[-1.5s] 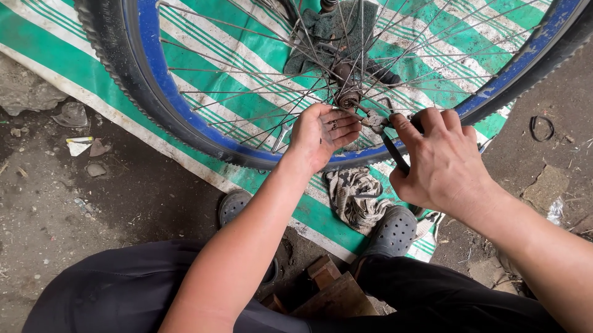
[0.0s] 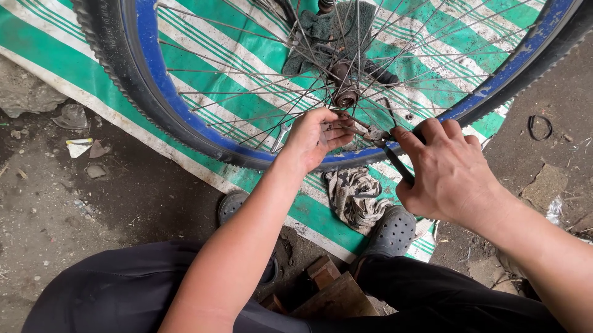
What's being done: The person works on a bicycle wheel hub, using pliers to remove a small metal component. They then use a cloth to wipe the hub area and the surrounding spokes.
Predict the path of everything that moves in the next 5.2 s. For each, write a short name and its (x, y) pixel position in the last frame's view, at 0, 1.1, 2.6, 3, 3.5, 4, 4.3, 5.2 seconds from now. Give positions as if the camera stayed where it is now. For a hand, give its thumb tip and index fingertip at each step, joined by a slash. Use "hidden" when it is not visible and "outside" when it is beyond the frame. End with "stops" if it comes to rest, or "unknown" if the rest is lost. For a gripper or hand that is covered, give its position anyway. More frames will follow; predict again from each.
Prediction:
black-handled needle-nose pliers: (383, 142) (368, 151) (365, 145) (370, 141) (378, 134) stops
left hand: (334, 116)/(342, 115) (332, 106)/(350, 111) stops
right hand: (399, 186)/(395, 127) (361, 194)/(371, 159) (357, 187)/(375, 139) (366, 186)/(380, 133) (379, 179)/(389, 126) (386, 183)/(388, 124) (383, 182)/(387, 122) (385, 179)/(391, 124)

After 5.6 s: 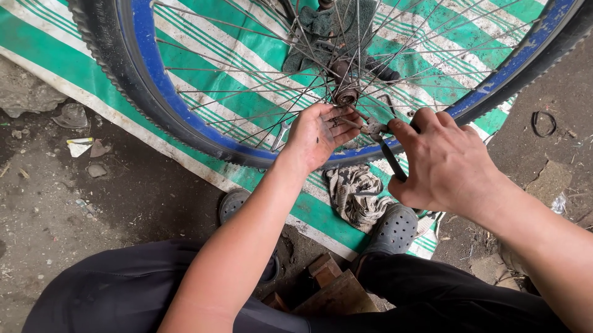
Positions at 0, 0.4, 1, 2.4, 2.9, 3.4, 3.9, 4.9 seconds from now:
black-handled needle-nose pliers: (380, 135) (374, 130) (380, 133) (381, 139) (382, 146) (405, 172) (431, 204) (434, 194)
small dark metal bearing pieces: (333, 124) (333, 121) (336, 122) (334, 123) (333, 130) (336, 145) (353, 145) (387, 159)
left hand: (333, 107)/(350, 109) (333, 107)/(348, 109) (334, 107)/(350, 110) (333, 106)/(351, 108) (343, 113)/(348, 116) (346, 134)/(356, 133) (350, 120)/(373, 131) (375, 120)/(415, 147)
right hand: (390, 185)/(393, 122) (384, 179)/(384, 120) (390, 178)/(390, 118) (393, 187)/(391, 123) (396, 192)/(391, 128) (420, 220)/(415, 157) (453, 235)/(441, 196) (448, 227)/(443, 192)

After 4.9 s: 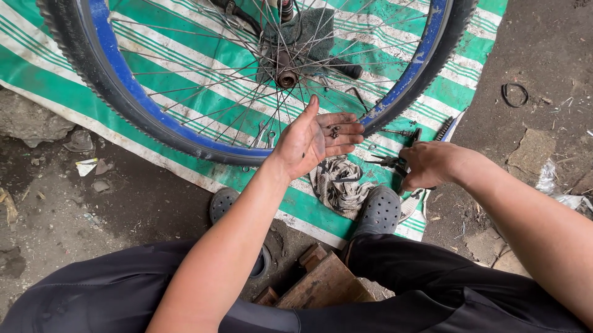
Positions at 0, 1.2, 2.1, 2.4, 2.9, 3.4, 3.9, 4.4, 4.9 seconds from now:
black-handled needle-nose pliers: (394, 164) (479, 153) (462, 185) (463, 185) (460, 184) (460, 178) (455, 173) (434, 154) (361, 172)
small dark metal bearing pieces: (335, 131) hidden hidden hidden hidden hidden (387, 106) stops
left hand: (313, 95)/(357, 117) (351, 166)/(354, 170) (419, 132)/(425, 134) (409, 117)/(408, 119) (432, 110)/(426, 111) (409, 111)/(419, 114) (432, 118)/(440, 122) (381, 183)/(374, 179) (223, 161)/(227, 123)
right hand: (407, 190)/(404, 163) (475, 172)/(487, 166) (465, 195)/(470, 190) (464, 197)/(471, 191) (462, 195)/(468, 189) (466, 189)/(470, 187) (464, 183)/(465, 181) (448, 172)/(446, 164) (373, 213)/(366, 181)

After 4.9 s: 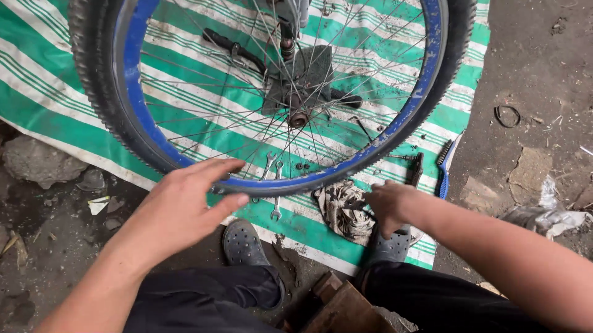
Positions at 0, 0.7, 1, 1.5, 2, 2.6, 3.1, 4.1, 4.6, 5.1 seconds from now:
black-handled needle-nose pliers: (369, 200) (318, 233) (317, 231) (316, 225) (320, 227) (342, 250) stops
white rag with black pattern: (346, 211) (346, 211) (346, 211) (346, 211) (346, 211) (347, 209) (348, 214) (449, 211) (588, 166) (532, 188)
left hand: (246, 202)/(247, 165) (243, 206)/(245, 161) (242, 202)/(246, 158) (242, 186)/(248, 152) (247, 176)/(250, 143) (251, 185)/(255, 148) (254, 188)/(259, 149) (327, 216)/(335, 169) (537, 178)/(545, 182) (511, 200)/(499, 207)
right hand: (384, 240)/(374, 208) (306, 254)/(327, 226) (307, 258)/(326, 232) (310, 251)/(326, 226) (324, 242)/(329, 227) (325, 258)/(335, 224) (376, 274)/(367, 230) outside unknown

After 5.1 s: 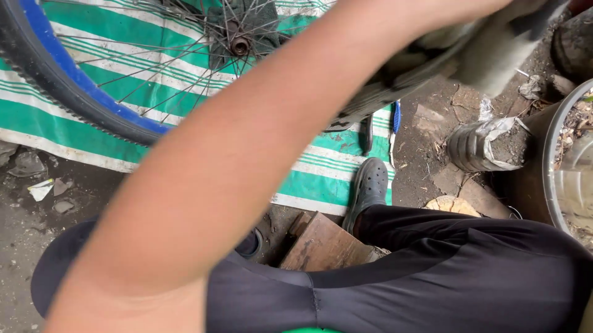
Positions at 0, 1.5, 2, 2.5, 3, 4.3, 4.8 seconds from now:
white rag with black pattern: (454, 56) (283, 179) (283, 179) (283, 179) (283, 179) (283, 179) (273, 181)
left hand: (437, 68)/(429, 82) (264, 183)/(272, 148) (267, 178)/(277, 145) (272, 176)/(282, 144) (264, 179)/(271, 149) (205, 105)/(204, 82) (203, 110)/(200, 92)
right hand: (531, 116)/(518, 109) (331, 139)/(332, 142) (329, 138)/(333, 143) (336, 116)/(337, 121) (374, 85)/(374, 93) (363, 72)/(373, 73) (283, 179)/(294, 163)

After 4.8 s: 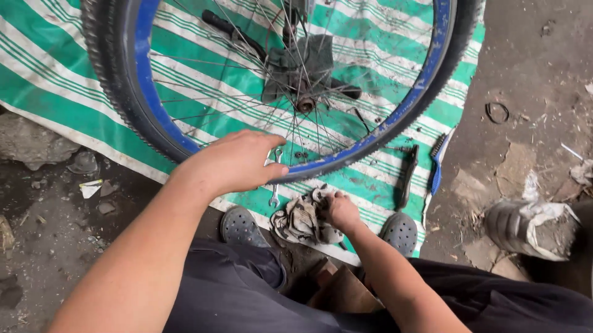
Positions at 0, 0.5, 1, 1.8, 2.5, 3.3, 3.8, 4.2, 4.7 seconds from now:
white rag with black pattern: (308, 217) (311, 216) (306, 204) (298, 196) (302, 183) (294, 182) (292, 181) (299, 182) (296, 184)
left hand: (282, 166)/(277, 143) (292, 189)/(309, 155) (321, 160)/(315, 161) (290, 154)/(289, 141) (267, 121)/(259, 99) (264, 127)/(252, 97) (267, 124)/(256, 97) stops
right hand: (317, 217)/(329, 202) (333, 196)/(325, 194) (333, 160)/(326, 150) (298, 165)/(302, 177) (310, 137)/(310, 142) (295, 141)/(303, 121) (321, 115)/(320, 129) (335, 130)/(330, 128) (306, 145)/(315, 121)

